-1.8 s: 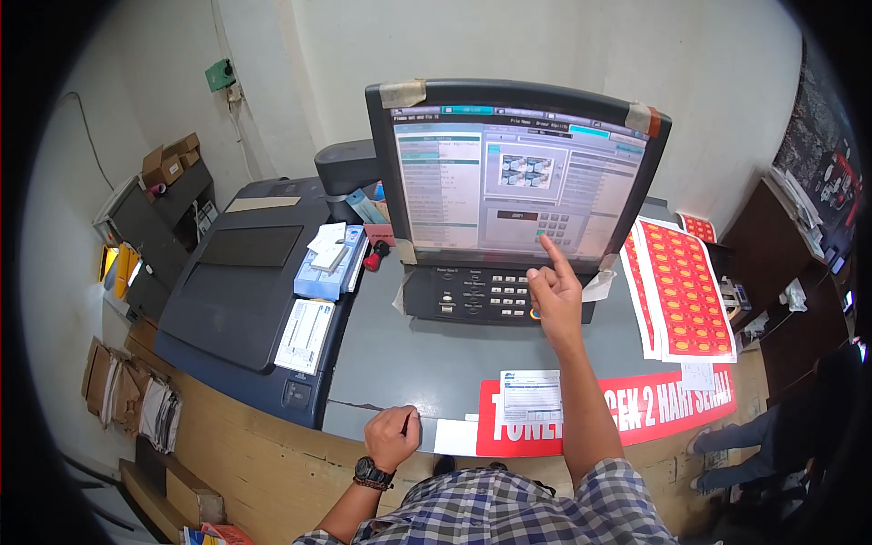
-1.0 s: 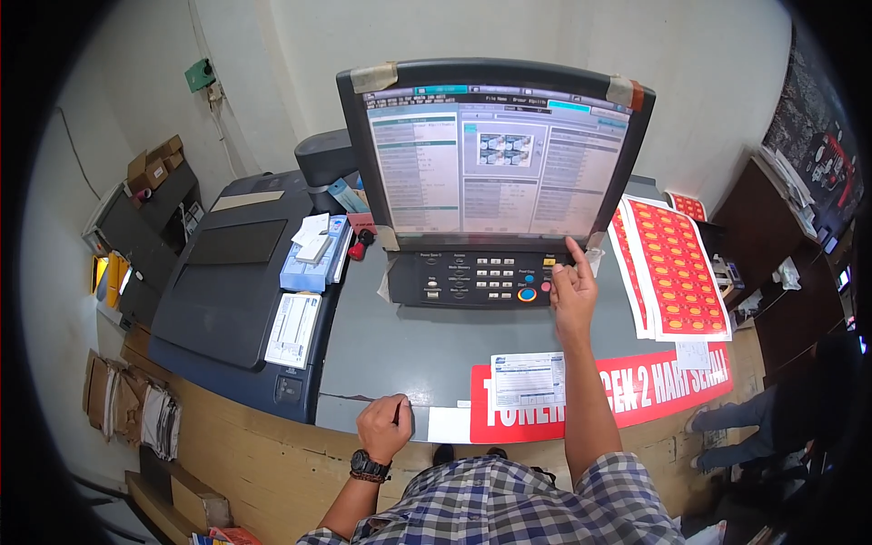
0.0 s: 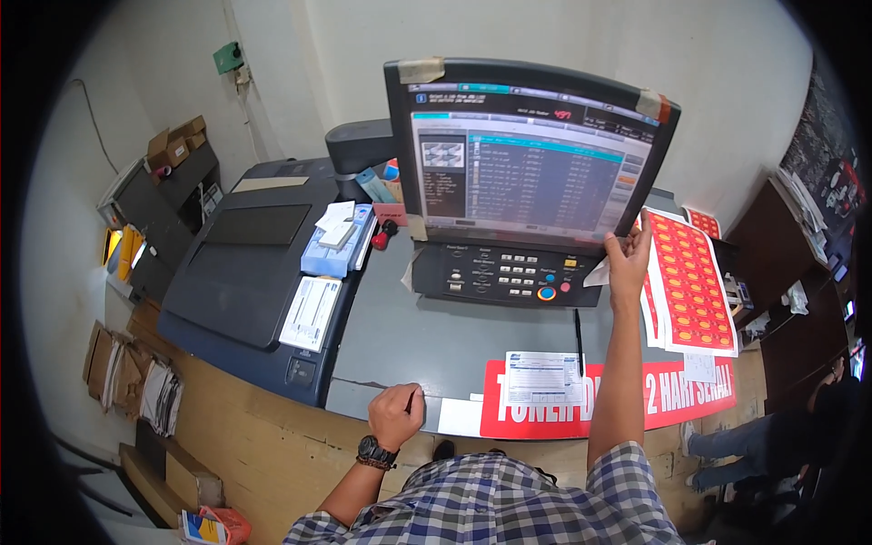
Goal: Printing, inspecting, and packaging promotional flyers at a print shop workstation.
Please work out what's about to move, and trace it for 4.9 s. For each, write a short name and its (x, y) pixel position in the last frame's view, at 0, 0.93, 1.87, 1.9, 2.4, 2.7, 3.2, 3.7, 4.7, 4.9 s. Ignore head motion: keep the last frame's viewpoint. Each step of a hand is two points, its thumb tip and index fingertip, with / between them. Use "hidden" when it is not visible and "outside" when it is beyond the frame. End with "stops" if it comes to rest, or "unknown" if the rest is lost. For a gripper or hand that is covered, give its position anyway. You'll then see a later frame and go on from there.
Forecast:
right hand: (610, 234)/(643, 210) (603, 239)/(638, 211) (604, 241)/(639, 211) (604, 240)/(640, 211) (604, 239)/(638, 211) (617, 217)/(659, 195) (439, 164)/(446, 109) (452, 258)/(454, 213) (454, 205)/(462, 156) (526, 189)/(543, 149)

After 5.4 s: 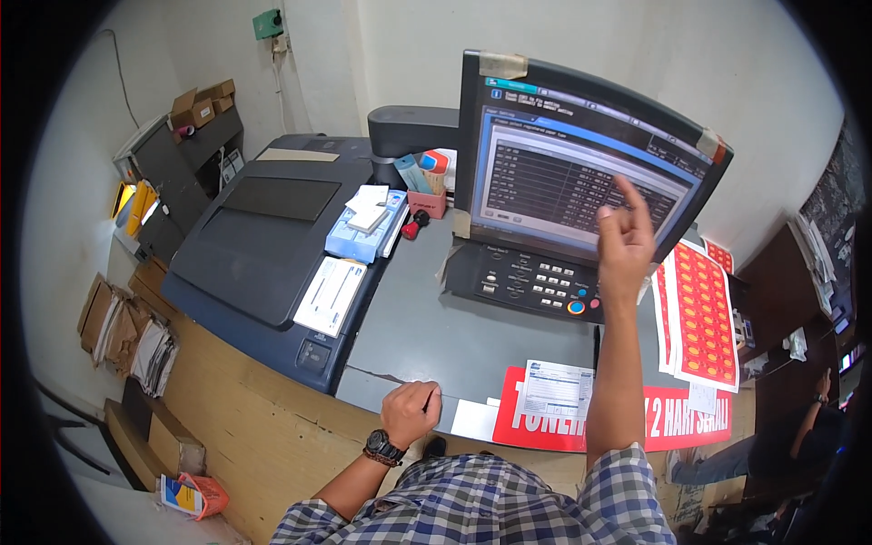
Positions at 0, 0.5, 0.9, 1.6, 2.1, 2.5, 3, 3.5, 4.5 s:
right hand: (600, 212)/(615, 179) (512, 231)/(521, 185) (515, 218)/(524, 168) (515, 250)/(522, 206) (614, 278)/(626, 258) (613, 279)/(624, 261) (613, 279)/(625, 261) (608, 278)/(617, 259) (619, 217)/(631, 189)

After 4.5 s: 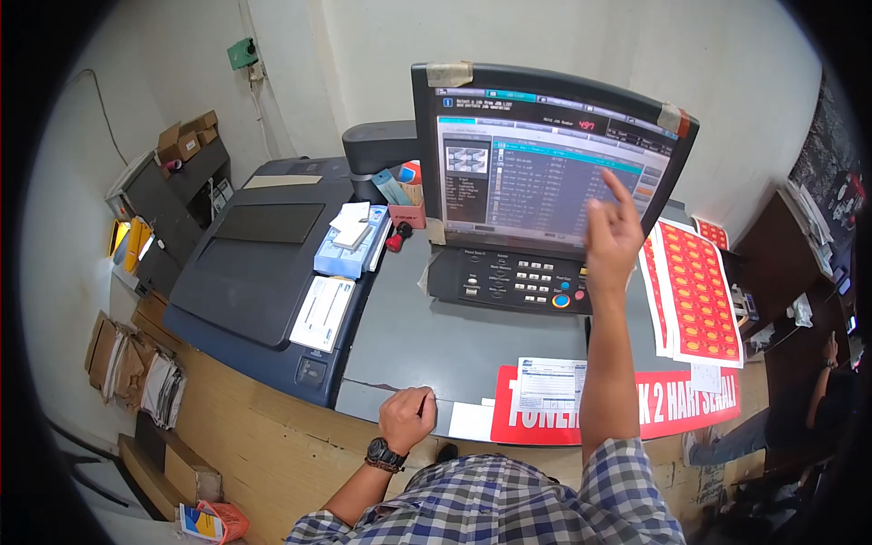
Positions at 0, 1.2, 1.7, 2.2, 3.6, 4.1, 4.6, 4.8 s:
right hand: (591, 206)/(601, 177) (539, 259)/(546, 223) (538, 231)/(547, 190) (532, 225)/(542, 181) (609, 267)/(616, 249) (604, 274)/(610, 255) (629, 258)/(649, 246) (617, 248)/(654, 226)

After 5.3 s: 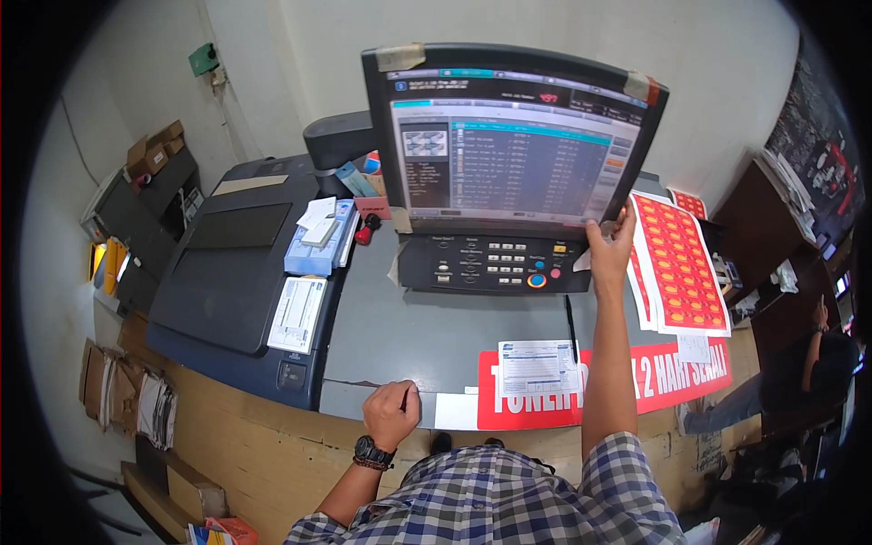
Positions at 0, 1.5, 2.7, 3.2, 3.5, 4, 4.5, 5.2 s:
left hand: (410, 388)/(410, 387) (408, 388)/(408, 388) (335, 523)/(350, 522) (323, 540)/(320, 535) (292, 535)/(294, 534) (179, 452)/(180, 456) (122, 285)/(117, 280) (121, 263)/(116, 271)
right hand: (592, 222)/(626, 197) (524, 339)/(528, 325) (358, 502)/(361, 500) (183, 343)/(180, 338) (172, 310)/(174, 304) (184, 297)/(189, 300) (192, 299)/(197, 300) (199, 309)/(205, 311)

